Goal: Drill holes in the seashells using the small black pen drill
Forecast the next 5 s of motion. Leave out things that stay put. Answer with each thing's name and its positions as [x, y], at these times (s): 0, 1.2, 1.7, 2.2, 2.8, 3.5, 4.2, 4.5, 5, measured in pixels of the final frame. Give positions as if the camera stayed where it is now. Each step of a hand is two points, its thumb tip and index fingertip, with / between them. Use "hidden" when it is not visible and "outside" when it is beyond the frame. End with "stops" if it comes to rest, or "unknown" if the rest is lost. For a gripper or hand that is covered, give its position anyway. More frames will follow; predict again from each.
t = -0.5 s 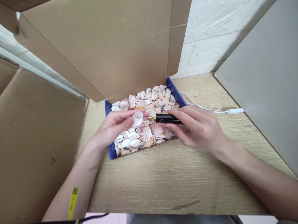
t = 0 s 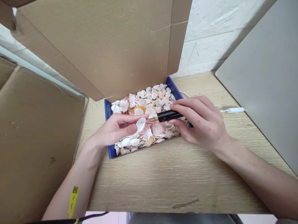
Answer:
black pen drill: [170, 115] [170, 114] [170, 119] [170, 116] [164, 124] [165, 122] [169, 117] [170, 117] [170, 115]
white ribbed seashell: [141, 125] [140, 123] [138, 120] [140, 121] [142, 124] [141, 121] [137, 116] stops
left hand: [142, 127]/[149, 116] [143, 129]/[149, 115] [140, 127]/[146, 111] [143, 128]/[149, 113] [147, 135]/[153, 117] [144, 135]/[149, 115] [140, 124]/[143, 110] [140, 123]/[144, 111] [138, 119]/[145, 110]
right hand: [171, 120]/[169, 110] [172, 119]/[171, 107] [168, 125]/[169, 116] [172, 120]/[171, 111] [163, 130]/[164, 117] [163, 129]/[166, 120] [168, 123]/[170, 115] [168, 123]/[170, 115] [170, 121]/[170, 108]

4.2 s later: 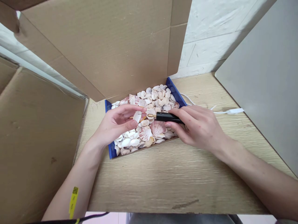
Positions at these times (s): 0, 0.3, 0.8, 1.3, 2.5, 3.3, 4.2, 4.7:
white ribbed seashell: [137, 117] [138, 117] [138, 119] [140, 127] [136, 121] [138, 122] [139, 122] [139, 120]
left hand: [140, 124]/[143, 111] [140, 124]/[144, 111] [138, 119]/[145, 111] [140, 133]/[145, 119] [133, 120]/[142, 112] [134, 121]/[144, 114] [140, 125]/[147, 114] [141, 119]/[147, 112]
right hand: [167, 124]/[170, 116] [168, 123]/[170, 115] [170, 122]/[170, 109] [174, 116]/[171, 108] [168, 120]/[175, 112] [169, 119]/[175, 110] [170, 118]/[175, 117] [170, 124]/[173, 113]

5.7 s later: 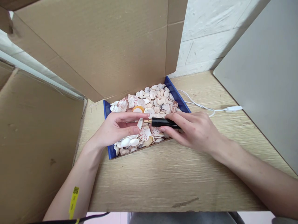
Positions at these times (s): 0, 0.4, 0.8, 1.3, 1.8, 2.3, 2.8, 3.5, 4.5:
white ribbed seashell: [140, 123] [142, 126] [141, 124] [141, 120] [142, 120] [140, 122] [135, 117] [135, 118] [138, 122]
left hand: [144, 131]/[149, 116] [145, 135]/[150, 119] [144, 132]/[150, 116] [145, 127]/[149, 112] [145, 131]/[149, 112] [141, 128]/[149, 116] [134, 113]/[141, 106] [135, 113]/[143, 108] [142, 119]/[147, 113]
right hand: [162, 128]/[168, 121] [161, 131]/[164, 121] [161, 130]/[164, 119] [162, 129]/[164, 116] [163, 129]/[164, 117] [162, 130]/[163, 116] [165, 125]/[165, 112] [166, 124]/[166, 111] [167, 124]/[167, 113]

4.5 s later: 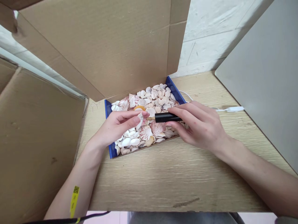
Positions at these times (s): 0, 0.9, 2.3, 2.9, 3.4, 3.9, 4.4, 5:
black pen drill: [168, 118] [169, 115] [169, 116] [164, 122] [164, 122] [175, 107] stops
white ribbed seashell: [139, 121] [139, 122] [141, 125] [142, 121] [141, 122] [119, 102] hidden hidden
left hand: [143, 118]/[148, 112] [140, 119]/[146, 114] [143, 126]/[147, 116] [148, 128]/[151, 116] [147, 130]/[151, 115] [125, 104]/[126, 95] [132, 113]/[135, 102] [150, 138]/[148, 133]
right hand: [168, 124]/[169, 113] [171, 120]/[170, 109] [169, 121]/[174, 111] [163, 129]/[169, 120] [163, 129]/[168, 120] [174, 111]/[179, 104] [174, 110]/[178, 105] [173, 111]/[177, 106]

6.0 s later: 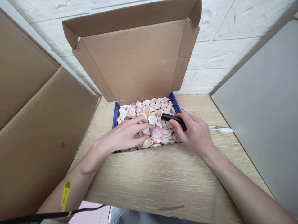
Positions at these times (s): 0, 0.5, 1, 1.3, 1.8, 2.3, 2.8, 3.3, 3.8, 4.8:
left hand: [147, 135]/[154, 130] [153, 135]/[162, 133] [149, 128]/[157, 127] [166, 133]/[170, 131] [167, 131]/[170, 129] [153, 125]/[159, 124] [155, 133]/[160, 130] [152, 132]/[158, 132] [150, 132]/[165, 133] [150, 125]/[153, 126]
right hand: [171, 122]/[174, 117] [171, 121]/[174, 117] [171, 120]/[174, 117] [172, 119]/[174, 117] [175, 117]/[177, 116] [173, 118]/[176, 117] [173, 119]/[176, 117] stops

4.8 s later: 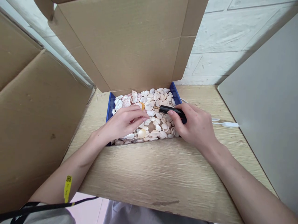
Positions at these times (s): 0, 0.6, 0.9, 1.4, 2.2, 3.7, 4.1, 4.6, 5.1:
small white seashell: hidden hidden hidden hidden hidden [137, 106] [140, 110] [142, 113] [142, 115]
left hand: [146, 118]/[150, 118] [138, 137]/[137, 137] [136, 129]/[136, 131] [134, 111]/[136, 111] [133, 111]/[143, 106] [139, 104]/[138, 105] [141, 107]/[146, 108] [144, 114]/[146, 113] [146, 118]/[147, 114]
right hand: [170, 112]/[174, 111] [170, 112]/[174, 111] [170, 112]/[174, 110] [170, 113]/[174, 110] [170, 112]/[174, 110] [170, 115]/[173, 111] [168, 117]/[171, 110] [171, 116]/[170, 105] [169, 114]/[173, 111]

